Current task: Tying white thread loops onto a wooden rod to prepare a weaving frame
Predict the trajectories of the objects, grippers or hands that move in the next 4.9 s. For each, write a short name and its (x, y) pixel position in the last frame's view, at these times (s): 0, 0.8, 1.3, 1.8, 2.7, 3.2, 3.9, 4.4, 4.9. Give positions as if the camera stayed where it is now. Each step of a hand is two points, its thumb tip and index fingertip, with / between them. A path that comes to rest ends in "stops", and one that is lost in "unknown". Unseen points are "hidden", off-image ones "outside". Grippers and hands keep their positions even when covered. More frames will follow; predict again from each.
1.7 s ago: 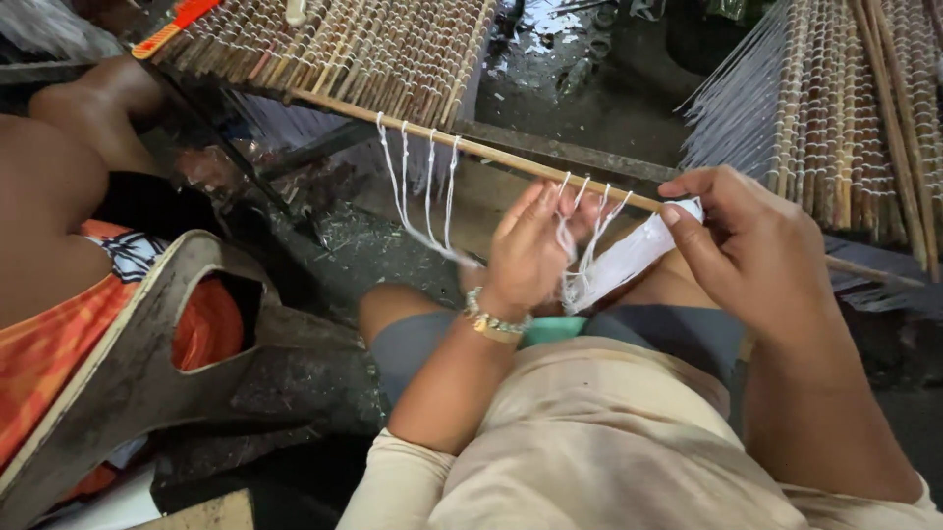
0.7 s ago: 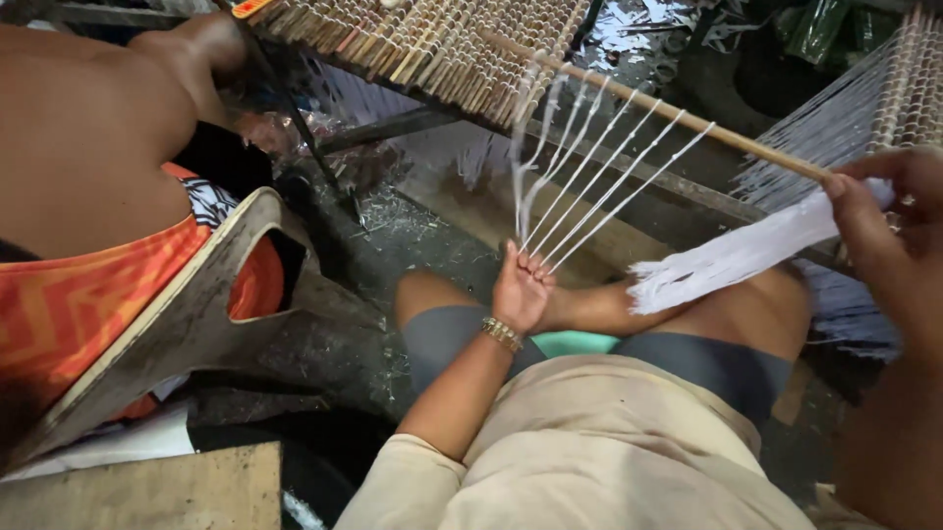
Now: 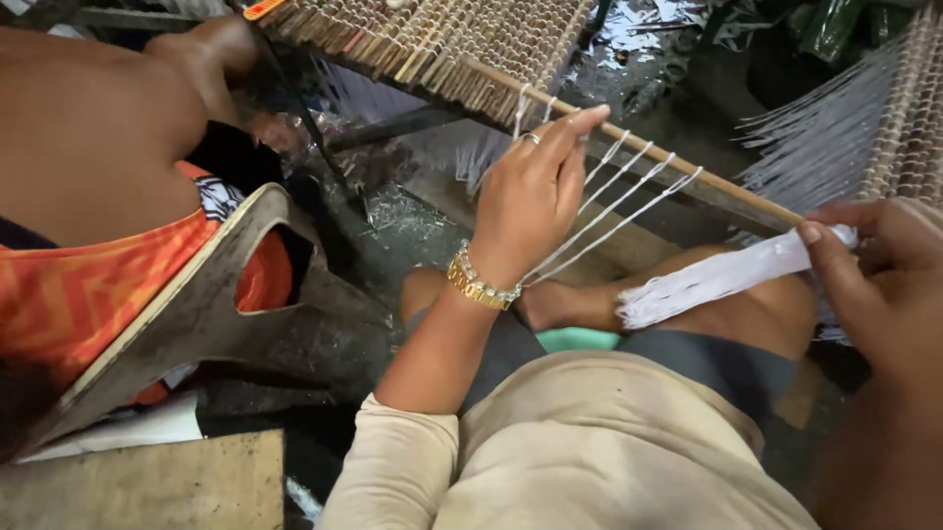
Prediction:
wooden rod with white thread loops: (642, 147) (561, 154) (542, 142) (526, 132) (524, 128) (530, 125) (530, 121) (647, 78) (566, 129)
bundle of white threads: (734, 272) (679, 276) (711, 267) (711, 266) (706, 269) (705, 276) (687, 274) (759, 259) (724, 260)
left hand: (576, 151)/(602, 113) (643, 199)/(657, 183) (698, 256)/(702, 250) (693, 245)/(694, 244) (679, 236)/(681, 238) (620, 196)/(632, 201) (562, 163)/(569, 180) (512, 237)/(526, 259) (707, 212)/(728, 203)
right hand: (812, 223)/(814, 222) (769, 240)/(748, 229) (761, 242)/(747, 232) (750, 241)/(746, 233) (760, 241)/(749, 234) (766, 244)/(768, 242) (760, 235)/(763, 233) (880, 177)/(875, 177) (790, 237)/(776, 229)

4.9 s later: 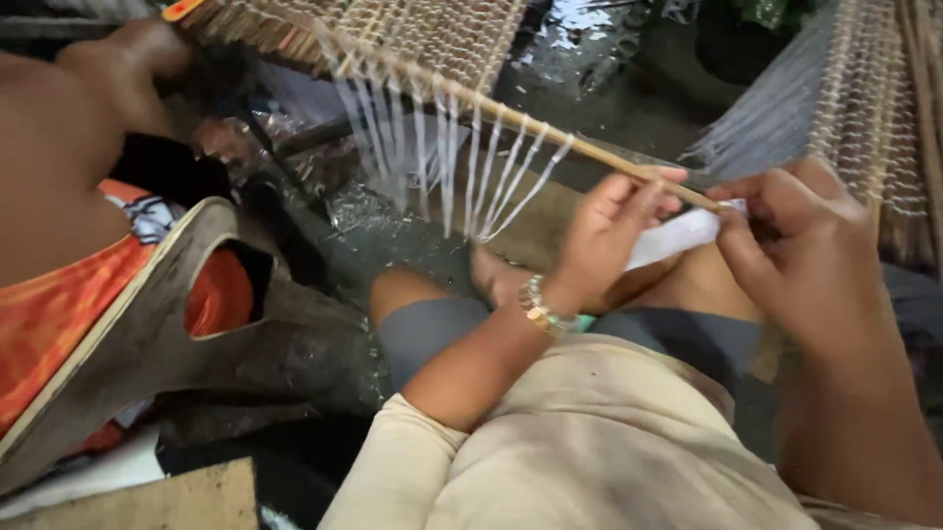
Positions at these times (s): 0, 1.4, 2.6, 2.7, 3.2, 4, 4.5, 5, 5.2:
wooden rod with white thread loops: (508, 115) (452, 91) (453, 99) (452, 96) (434, 115) (435, 84) (475, 83) (609, 46) (586, 73)
bundle of white threads: (675, 236) (667, 247) (666, 256) (665, 256) (682, 272) (680, 251) (686, 239) (758, 238) (749, 240)
left hand: (656, 189)/(675, 178) (637, 204)/(656, 204) (585, 184)/(586, 181) (605, 197)/(597, 178) (620, 225)/(615, 201) (598, 183)/(617, 209) (559, 169)/(574, 202) (557, 259)/(547, 270) (548, 160)/(566, 109)
right hand: (734, 208)/(720, 200) (724, 207)/(708, 198) (727, 213)/(739, 229) (715, 209)/(720, 199) (690, 214)/(758, 232) (714, 201)/(728, 222) (736, 183)/(753, 199) (848, 154)/(868, 163) (838, 179)/(853, 181)

